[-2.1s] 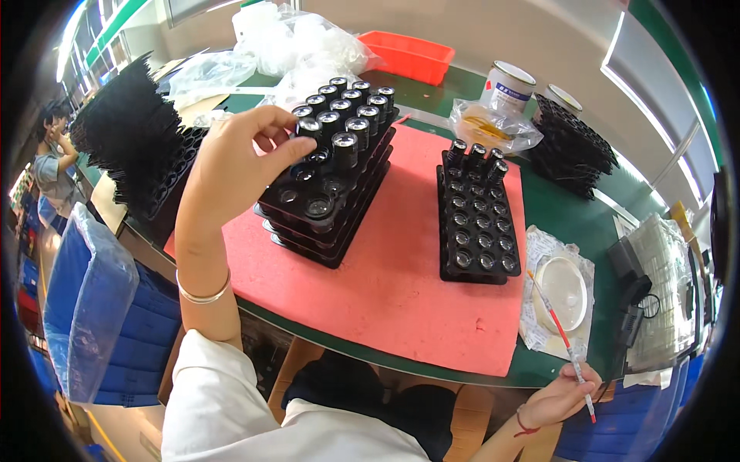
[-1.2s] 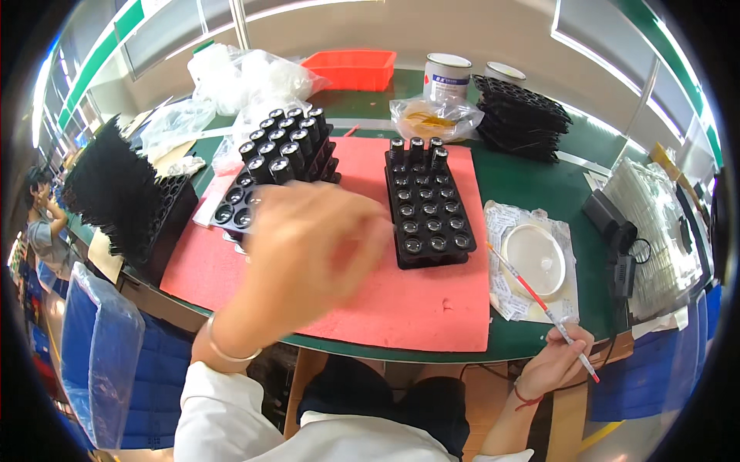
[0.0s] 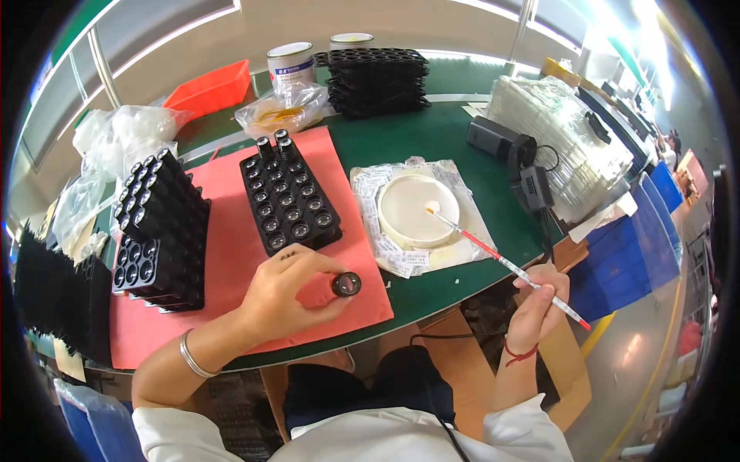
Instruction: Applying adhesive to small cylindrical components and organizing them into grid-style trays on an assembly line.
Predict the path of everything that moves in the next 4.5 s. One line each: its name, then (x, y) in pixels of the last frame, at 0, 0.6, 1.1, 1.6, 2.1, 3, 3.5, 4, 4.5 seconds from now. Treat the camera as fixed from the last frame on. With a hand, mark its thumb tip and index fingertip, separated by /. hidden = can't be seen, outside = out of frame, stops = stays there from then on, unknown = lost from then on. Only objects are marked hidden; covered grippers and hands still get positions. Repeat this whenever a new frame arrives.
thin red and white brush: (506, 263) (495, 262) (467, 285) (461, 290) (463, 249) (460, 245) (461, 245) (462, 251) (503, 262)
black cylindrical lens component: (346, 284) (337, 269) (343, 266) (343, 268) (336, 295) (121, 229) stops
black cylindrical lens component: (265, 149) (265, 149) (265, 149) (265, 149) (265, 149) (265, 149) (266, 139) (267, 129) (342, 281)
left hand: (340, 292)/(338, 270) (336, 287)/(333, 264) (339, 280)/(340, 268) (334, 277)/(346, 263) (325, 315)/(324, 281) (124, 243)/(115, 236) (274, 176)/(256, 150) (275, 138)/(257, 129) (345, 297)/(343, 271)
right hand: (550, 284)/(535, 276) (549, 277)/(527, 276) (555, 294)/(529, 297) (543, 308)/(521, 304) (522, 269)/(500, 266) (520, 266)/(500, 266) (519, 268)/(497, 265) (516, 271)/(493, 263) (547, 286)/(531, 278)

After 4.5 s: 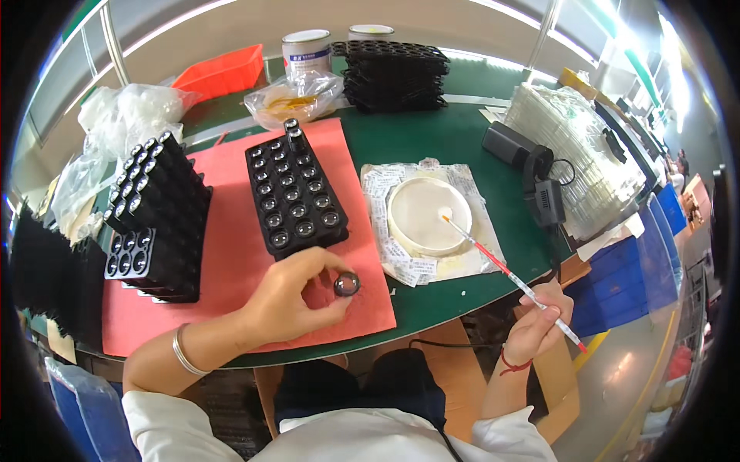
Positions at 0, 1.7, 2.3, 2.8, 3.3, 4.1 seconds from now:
thin red and white brush: (513, 278) (472, 257) (467, 250) (469, 256) (469, 261) (506, 273)
black cylindrical lens component: (346, 284) (351, 273) (137, 229) stops
black cylindrical lens component: (296, 140) (296, 140) (296, 140) (296, 140) (298, 137) (329, 279)
left hand: (347, 301)/(348, 275) (343, 295)/(347, 262) (142, 247)/(125, 237) (138, 244)/(119, 230) (324, 177)/(311, 151) (331, 301)/(335, 265)
right hand: (555, 308)/(539, 298) (535, 288)/(513, 280) (531, 278)/(508, 276) (532, 282)/(507, 280) (526, 287)/(503, 283) (553, 311)/(532, 302)

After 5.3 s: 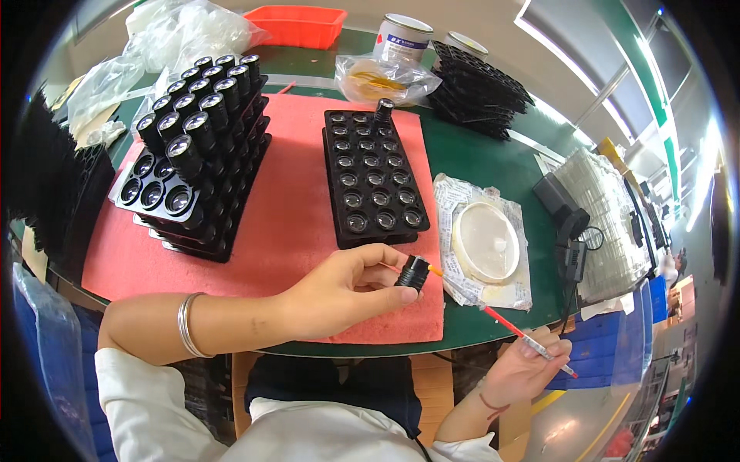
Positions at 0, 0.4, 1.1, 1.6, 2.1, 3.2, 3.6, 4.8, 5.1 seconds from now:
thin red and white brush: (506, 325) (507, 326) (510, 286) (509, 283) (511, 287) (509, 296) (513, 303) (522, 316) (499, 321)
black cylindrical lens component: (412, 275) (413, 274) (416, 347) (153, 151) (169, 146) (158, 154) stops
black cylindrical lens component: (384, 111) (384, 111) (384, 111) (384, 111) (384, 111) (384, 111) (391, 105) (394, 266) (402, 270)
left hand: (414, 293)/(415, 274) (407, 292)/(417, 271) (389, 350)/(417, 310) (153, 181)/(140, 147) (164, 174)/(149, 153) (405, 183)/(396, 137) (404, 137)/(397, 100) (395, 286)/(391, 265) (408, 294)/(393, 271)
right hand: (572, 357)/(549, 354) (568, 361)/(546, 355) (551, 329)/(533, 321) (550, 326)/(533, 319) (550, 325)/(530, 320) (543, 330)/(524, 322) (546, 336)/(529, 325) (577, 352)/(557, 346) (567, 352)/(546, 348)

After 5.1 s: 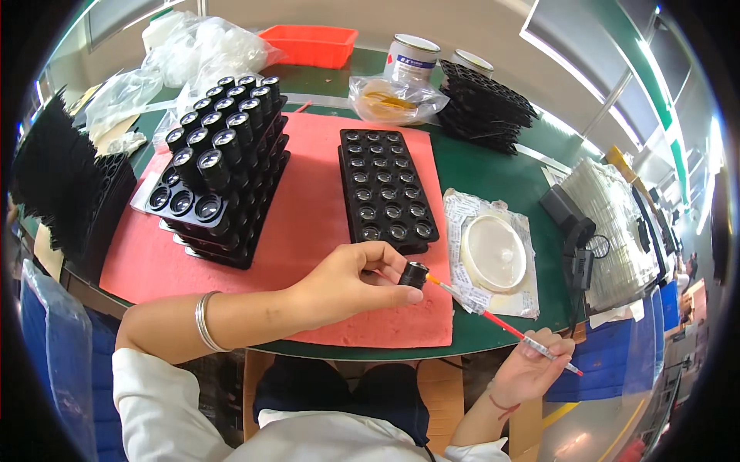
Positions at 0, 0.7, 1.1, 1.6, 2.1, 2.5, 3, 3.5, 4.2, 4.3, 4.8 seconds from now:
thin red and white brush: (506, 327) (510, 321) (509, 334) (525, 296) (518, 287) (518, 291) (516, 294) (517, 296) (549, 280) stops
black cylindrical lens component: (413, 277) (418, 286) (415, 277) (418, 286) (143, 154) (165, 158) (162, 164) stops
black plastic grid tray: (386, 187) (386, 187) (386, 187) (386, 187) (386, 187) (386, 187) (386, 187) (386, 187) (373, 189) (374, 188) (375, 176)
left hand: (419, 298)/(405, 279) (418, 298)/(416, 283) (419, 298)/(409, 280) (417, 312)/(415, 281) (152, 168)/(141, 152) (166, 174)/(154, 162) (164, 177)/(151, 176) (160, 178)/(139, 148) (416, 184)/(365, 123) (413, 182)/(363, 121) (408, 160)/(353, 101)
right hand: (572, 355)/(552, 352) (564, 356)/(544, 348) (574, 364)/(553, 361) (564, 340)/(544, 334) (560, 328)/(541, 322) (558, 329)/(540, 325) (557, 330)/(537, 328) (554, 331)/(536, 326) (558, 320)/(545, 309) (559, 321)/(545, 310) (556, 329)/(544, 316)

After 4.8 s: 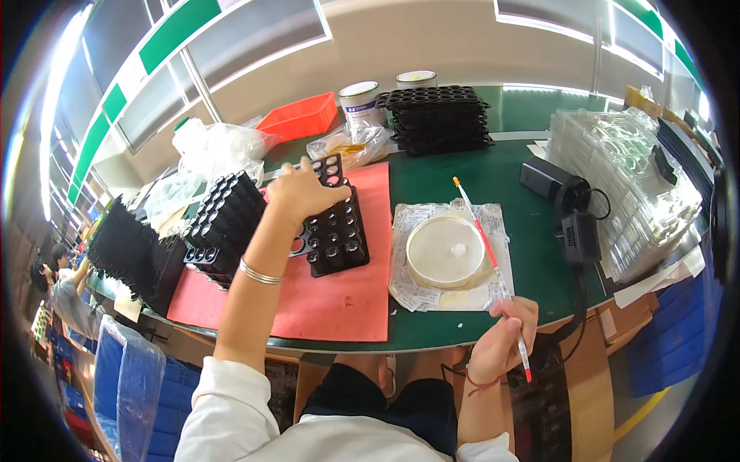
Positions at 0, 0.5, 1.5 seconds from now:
black plastic grid tray: (332, 214) (418, 88) (400, 103)
left hand: (347, 194)/(303, 165) (428, 116)/(428, 74) (330, 263)/(303, 241)
right hand: (516, 319)/(503, 306) (513, 345)/(509, 324) (518, 318)/(508, 302)

